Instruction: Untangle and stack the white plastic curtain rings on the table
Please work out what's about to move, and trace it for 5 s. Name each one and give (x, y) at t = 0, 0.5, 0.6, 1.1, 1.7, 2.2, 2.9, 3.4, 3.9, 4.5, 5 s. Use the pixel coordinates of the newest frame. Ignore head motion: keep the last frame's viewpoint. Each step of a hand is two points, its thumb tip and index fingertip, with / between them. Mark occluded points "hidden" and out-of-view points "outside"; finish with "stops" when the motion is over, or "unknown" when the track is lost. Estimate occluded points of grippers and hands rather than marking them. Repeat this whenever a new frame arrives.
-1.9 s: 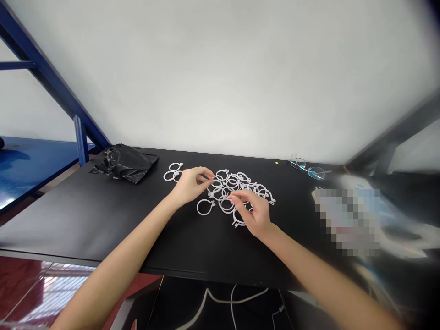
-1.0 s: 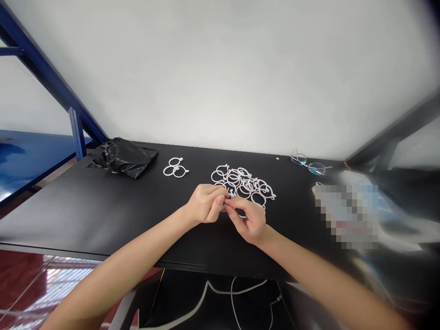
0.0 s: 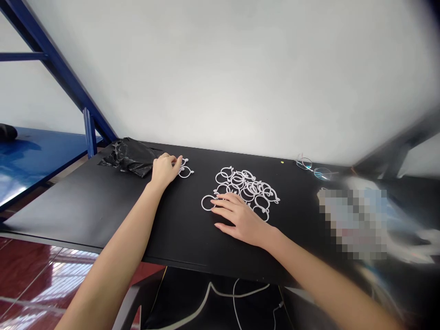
white plastic curtain ring: (208, 203) (216, 206) (219, 198) (228, 190) (231, 200) (232, 194) (196, 180) (176, 172) stops
white plastic curtain ring: hidden hidden hidden hidden hidden hidden (223, 191) (224, 189) (234, 193) (232, 194) (221, 178)
left hand: (181, 157)/(177, 166) (194, 156)/(190, 160) (204, 162)/(205, 162) (232, 175)/(232, 187) (229, 193)/(234, 199) (231, 186)/(230, 193) (198, 164)/(196, 167) (216, 192)/(218, 192) (234, 192)/(229, 188) (238, 206)/(240, 190) (226, 185)/(225, 174)
right hand: (215, 224)/(209, 213) (221, 212)/(214, 216) (223, 209)/(217, 211) (235, 196)/(232, 193) (234, 204)/(231, 207) (236, 199)/(233, 197) (246, 188)/(241, 190) (245, 190)/(240, 190) (232, 200)/(229, 188) (239, 194)/(236, 194) (241, 191)/(240, 181)

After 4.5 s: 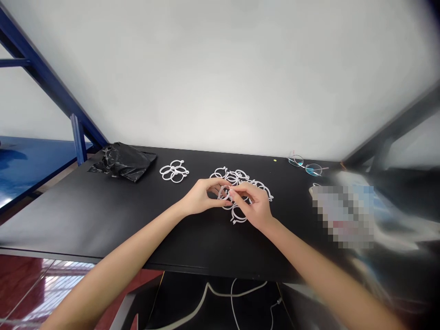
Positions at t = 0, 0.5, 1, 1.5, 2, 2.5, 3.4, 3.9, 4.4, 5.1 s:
white plastic curtain ring: (224, 193) (214, 179) (182, 168) (186, 168) (186, 168) (186, 168) (186, 168) hidden hidden hidden
white plastic curtain ring: hidden hidden hidden (231, 193) (230, 180) (224, 183) (223, 198) (198, 178) (186, 168) (186, 168)
left hand: (232, 205)/(233, 189) (220, 186)/(219, 175) (188, 171)/(179, 168) (218, 185)/(219, 181) (226, 187)/(228, 172) (223, 181)/(227, 175) (217, 199)/(221, 207) (197, 163)/(190, 170) (193, 165)/(187, 167) (222, 186)/(217, 184)
right hand: (232, 194)/(230, 193) (234, 190)/(233, 181) (232, 192)/(229, 192) (231, 195)/(227, 198) (234, 191)/(228, 195) (234, 192)/(232, 187) (224, 211)/(218, 215) (235, 194)/(232, 186) (234, 195)/(229, 192) (235, 192)/(234, 182)

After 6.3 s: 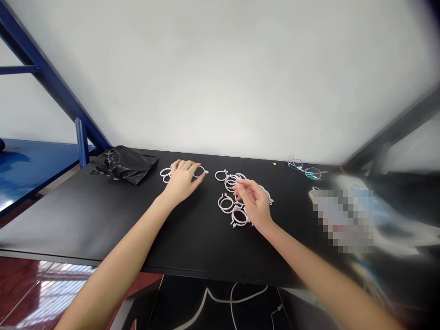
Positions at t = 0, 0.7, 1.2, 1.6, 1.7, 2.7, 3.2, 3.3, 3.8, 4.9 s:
white plastic curtain ring: (199, 171) (189, 170) (188, 171) (188, 171) (188, 171) (188, 171) hidden hidden hidden hidden
white plastic curtain ring: (221, 175) (221, 175) (217, 180) (217, 185) (226, 190) (225, 205) (195, 179) (191, 175) (181, 172) hidden
left hand: (204, 174)/(203, 167) (191, 172)/(188, 169) (216, 191)/(219, 187) (219, 190)/(217, 194) (225, 193)/(223, 195) (222, 191)/(222, 205) (217, 184)/(210, 190) (205, 174)/(197, 179) (190, 171)/(184, 172) (223, 195)/(224, 188)
right hand: (238, 187)/(235, 183) (238, 188)/(235, 186) (238, 188)/(235, 186) (236, 189)/(233, 186) (235, 188)/(234, 182) (228, 203)/(224, 202) (235, 192)/(231, 190) (240, 187)/(236, 184) (236, 191)/(234, 190) (245, 184)/(243, 183)

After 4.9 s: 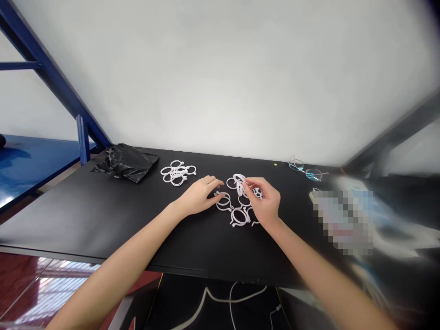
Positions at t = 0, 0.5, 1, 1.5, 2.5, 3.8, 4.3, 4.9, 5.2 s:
white plastic curtain ring: (239, 184) (239, 181) (248, 180) (234, 181) (223, 189) (204, 176) (196, 178) (187, 181) (187, 181)
white plastic curtain ring: hidden (230, 185) (220, 182) (219, 187) (219, 187) (219, 187) (219, 187) (223, 186) (226, 189)
left hand: (224, 195)/(224, 187) (230, 189)/(225, 192) (222, 182)/(217, 179) (219, 179)/(219, 168) (220, 181)/(222, 181) (213, 179)/(208, 178) (209, 182)/(210, 179) (221, 191)/(219, 191) (226, 194)/(226, 184)
right hand: (246, 184)/(244, 183) (243, 186)/(245, 185) (246, 181)/(250, 180) (236, 188)/(236, 185) (231, 196)/(229, 184) (235, 191)/(233, 185) stops

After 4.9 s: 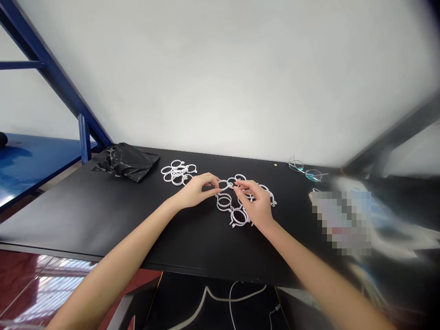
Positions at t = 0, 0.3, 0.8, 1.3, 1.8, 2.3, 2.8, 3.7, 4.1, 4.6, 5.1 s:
white plastic curtain ring: (223, 185) (226, 188) (228, 191) (207, 173) (199, 180) (198, 180) (198, 180) (198, 180) (198, 180) hidden hidden
white plastic curtain ring: (232, 183) (232, 183) (232, 183) (232, 183) (230, 186) (233, 184) (228, 188) (221, 189) (221, 189) (201, 180) (199, 179)
white plastic curtain ring: (240, 179) (240, 179) (240, 179) (240, 179) (240, 179) (240, 179) (240, 179) (240, 179) (240, 179) (240, 179) (226, 182)
left hand: (221, 190)/(219, 191) (226, 194)/(226, 183) (228, 197)/(233, 190) (212, 179)/(212, 169) (203, 181)/(200, 174) (224, 189)/(227, 181) (227, 196)/(225, 195) (230, 197)/(229, 186) (228, 195)/(229, 184) (205, 180)/(204, 172) (225, 184)/(229, 182)
right hand: (237, 188)/(234, 184) (236, 188)/(232, 186) (236, 188)/(235, 188) (239, 185)/(237, 182) (233, 195)/(230, 198) (236, 187)/(239, 187) (233, 192)/(233, 187) (234, 193)/(231, 190) (235, 191)/(232, 186) (232, 197)/(226, 196) (228, 199)/(217, 196)

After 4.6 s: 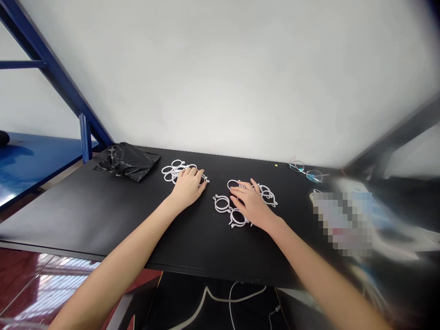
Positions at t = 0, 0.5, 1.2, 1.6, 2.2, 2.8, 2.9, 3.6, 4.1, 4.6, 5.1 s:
white plastic curtain ring: (233, 185) (227, 182) (222, 191) (223, 192) (218, 183) (204, 181) (204, 182) hidden hidden hidden hidden
white plastic curtain ring: (221, 203) (221, 203) (221, 203) (221, 203) (221, 203) (221, 203) (222, 202) (229, 187) (224, 196) (224, 192) (218, 183)
left hand: (205, 180)/(204, 172) (226, 184)/(230, 182) (225, 183)/(232, 187) (231, 194)/(232, 188) (225, 188)/(225, 180) (209, 183)/(208, 176) (210, 183)/(210, 175) (229, 185)/(230, 191) (226, 190)/(232, 194) (228, 199)/(232, 188) (222, 189)/(222, 177)
right hand: (232, 197)/(226, 196) (228, 199)/(218, 196) (231, 194)/(230, 191) (232, 192)/(232, 192) (243, 182)/(239, 180) (222, 208)/(221, 206) (224, 207)/(223, 208) (233, 195)/(233, 194) (233, 193)/(232, 192) (234, 192)/(235, 190) (228, 197)/(230, 184)

